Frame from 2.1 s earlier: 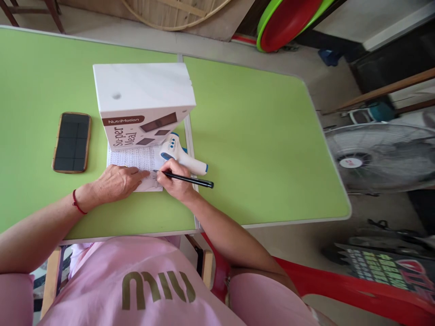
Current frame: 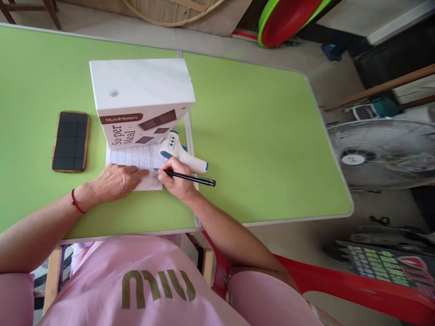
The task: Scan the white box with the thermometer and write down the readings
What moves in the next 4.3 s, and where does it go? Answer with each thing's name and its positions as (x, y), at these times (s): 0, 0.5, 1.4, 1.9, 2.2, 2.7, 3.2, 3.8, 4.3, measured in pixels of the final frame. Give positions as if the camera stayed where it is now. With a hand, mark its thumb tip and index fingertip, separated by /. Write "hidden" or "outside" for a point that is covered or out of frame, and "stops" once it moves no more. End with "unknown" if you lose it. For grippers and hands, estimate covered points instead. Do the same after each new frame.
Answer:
white Super Meal box: (141, 101) (141, 101) (137, 103) (143, 122) (145, 131) (146, 133) stops
white and blue infrared thermometer: (181, 154) (181, 154) (178, 151) (216, 162) (189, 190) (166, 184) stops
black pen: (186, 177) (168, 199) (122, 194) stops
left hand: (137, 178)/(145, 174) (121, 151)/(108, 147) (125, 141)/(109, 119) (125, 142)/(114, 135) (130, 151)/(120, 138) (131, 167)/(121, 136) (131, 170)/(125, 137) (130, 172)/(127, 137) (132, 168)/(128, 136)
right hand: (158, 170)/(164, 174) (157, 179)/(154, 179) (176, 162)/(181, 145) (188, 180)/(192, 159) (171, 211)/(166, 194) (151, 201)/(151, 192) (150, 203)/(159, 203) (149, 203)/(159, 204) (149, 201)/(157, 200)

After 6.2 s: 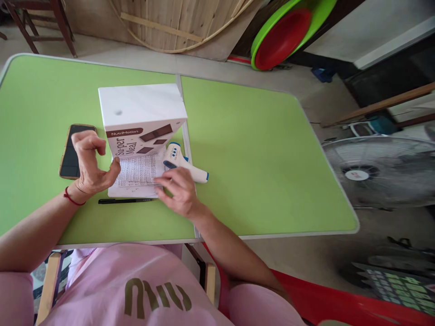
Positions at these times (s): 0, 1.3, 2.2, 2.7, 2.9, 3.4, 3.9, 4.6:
black pen: (125, 201) (186, 182) (183, 183) (184, 184) stops
left hand: (129, 167)/(130, 149) (140, 186)/(147, 180) stops
right hand: (156, 186)/(153, 182) (163, 180)/(165, 183) (161, 180)/(164, 185) (161, 180)/(164, 184) stops

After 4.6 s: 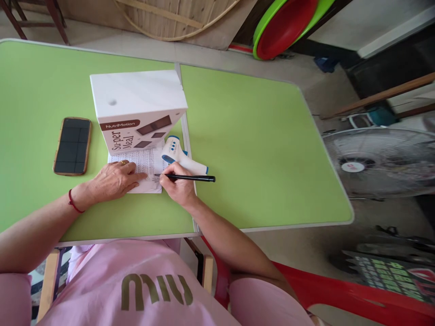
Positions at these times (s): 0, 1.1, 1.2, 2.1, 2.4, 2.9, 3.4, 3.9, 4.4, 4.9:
black pen: (185, 177) (185, 177) (184, 177) (187, 176) (186, 177) (185, 176) (187, 177) (199, 168) (130, 193) (131, 195)
left hand: (137, 182)/(144, 176) (137, 182)/(144, 176) (137, 182)/(144, 177) (137, 182)/(144, 176) (137, 182)/(144, 176) (137, 182)/(144, 176) (137, 182)/(144, 176) (117, 154)/(114, 160) (129, 151)/(108, 116) (124, 148)/(100, 118)
right hand: (162, 175)/(166, 179) (161, 174)/(164, 178) (161, 174)/(164, 178) (163, 173)/(166, 178) (162, 174)/(165, 178) (161, 174)/(165, 178) (161, 174)/(165, 177) (170, 174)/(167, 174) (141, 203)/(140, 196) (141, 202)/(143, 194)

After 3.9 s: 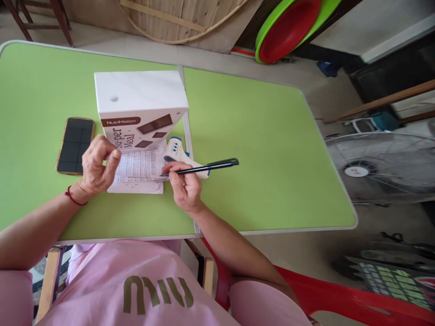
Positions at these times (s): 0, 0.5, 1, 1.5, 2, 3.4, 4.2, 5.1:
white Super Meal box: (139, 108) (140, 110) (141, 110) (138, 119) (140, 121) (147, 127) stops
white and blue infrared thermometer: (184, 159) (184, 159) (184, 159) (182, 158) (175, 169) (163, 178) stops
black pen: (200, 168) (132, 193) stops
left hand: (119, 154)/(116, 160) (131, 150)/(111, 116) (126, 148)/(103, 117) (119, 144)/(100, 126) (125, 146)/(112, 130) (136, 157)/(122, 138) (136, 162)/(122, 136) (135, 155)/(122, 140)
right hand: (171, 175)/(168, 174) (142, 203)/(141, 196) (142, 202)/(144, 194) (180, 166)/(185, 152) (165, 189)/(170, 179) (155, 195)/(159, 195) (153, 195)/(153, 189) (150, 199)/(153, 193)

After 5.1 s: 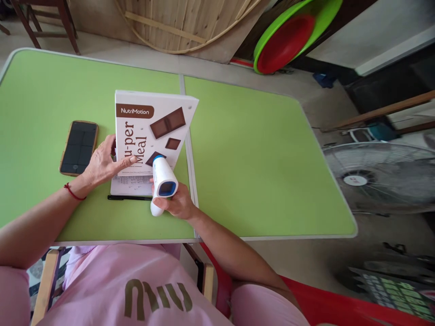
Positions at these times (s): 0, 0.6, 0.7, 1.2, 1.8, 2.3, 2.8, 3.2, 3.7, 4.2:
white Super Meal box: (152, 131) (152, 129) (148, 126) (143, 105) (153, 124) (144, 116) stops
white and blue infrared thermometer: (163, 183) (167, 178) (166, 176) (169, 167) (183, 162) stops
black pen: (133, 197) (133, 197) (133, 197) (133, 197) (133, 197) (133, 197) (142, 190) (198, 182) (188, 180) (187, 182)
left hand: (137, 158)/(125, 144) (139, 161)/(125, 143) (138, 160)/(123, 142) (135, 160)/(118, 130) (134, 157)/(119, 137) (131, 152)/(120, 134) (126, 156)/(112, 149) (143, 182)/(149, 173) (144, 191)/(151, 179) (143, 191)/(151, 179)
right hand: (152, 202)/(155, 196) (159, 193)/(160, 190) (159, 193)/(160, 188) (165, 187)/(167, 172) (177, 166)/(185, 155) (156, 186)/(155, 181) (151, 196)/(153, 196) (172, 175)/(171, 173) (162, 179)/(164, 180) (161, 179)/(163, 181)

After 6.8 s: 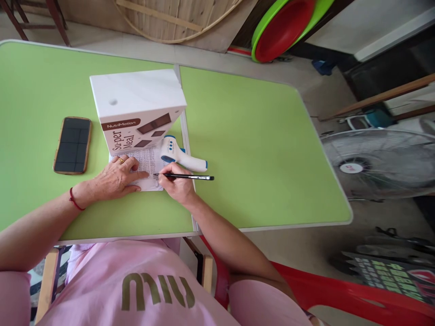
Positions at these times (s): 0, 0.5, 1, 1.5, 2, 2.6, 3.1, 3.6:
black pen: (184, 177) (185, 175) (187, 175) (184, 175) (184, 175) (182, 172) (137, 190) (138, 198)
left hand: (139, 186)/(147, 175) (139, 186)/(147, 174) (139, 186)/(147, 174) (138, 185)/(147, 175) (139, 186)/(147, 174) (129, 164)/(121, 149) (129, 151)/(105, 118) (128, 151)/(107, 119)
right hand: (159, 175)/(161, 176) (161, 173)/(163, 176) (162, 174)/(164, 177) (160, 173)/(162, 176) (160, 173)/(162, 176) (161, 177)/(160, 180) (146, 190)/(141, 188) (159, 176)/(159, 166)

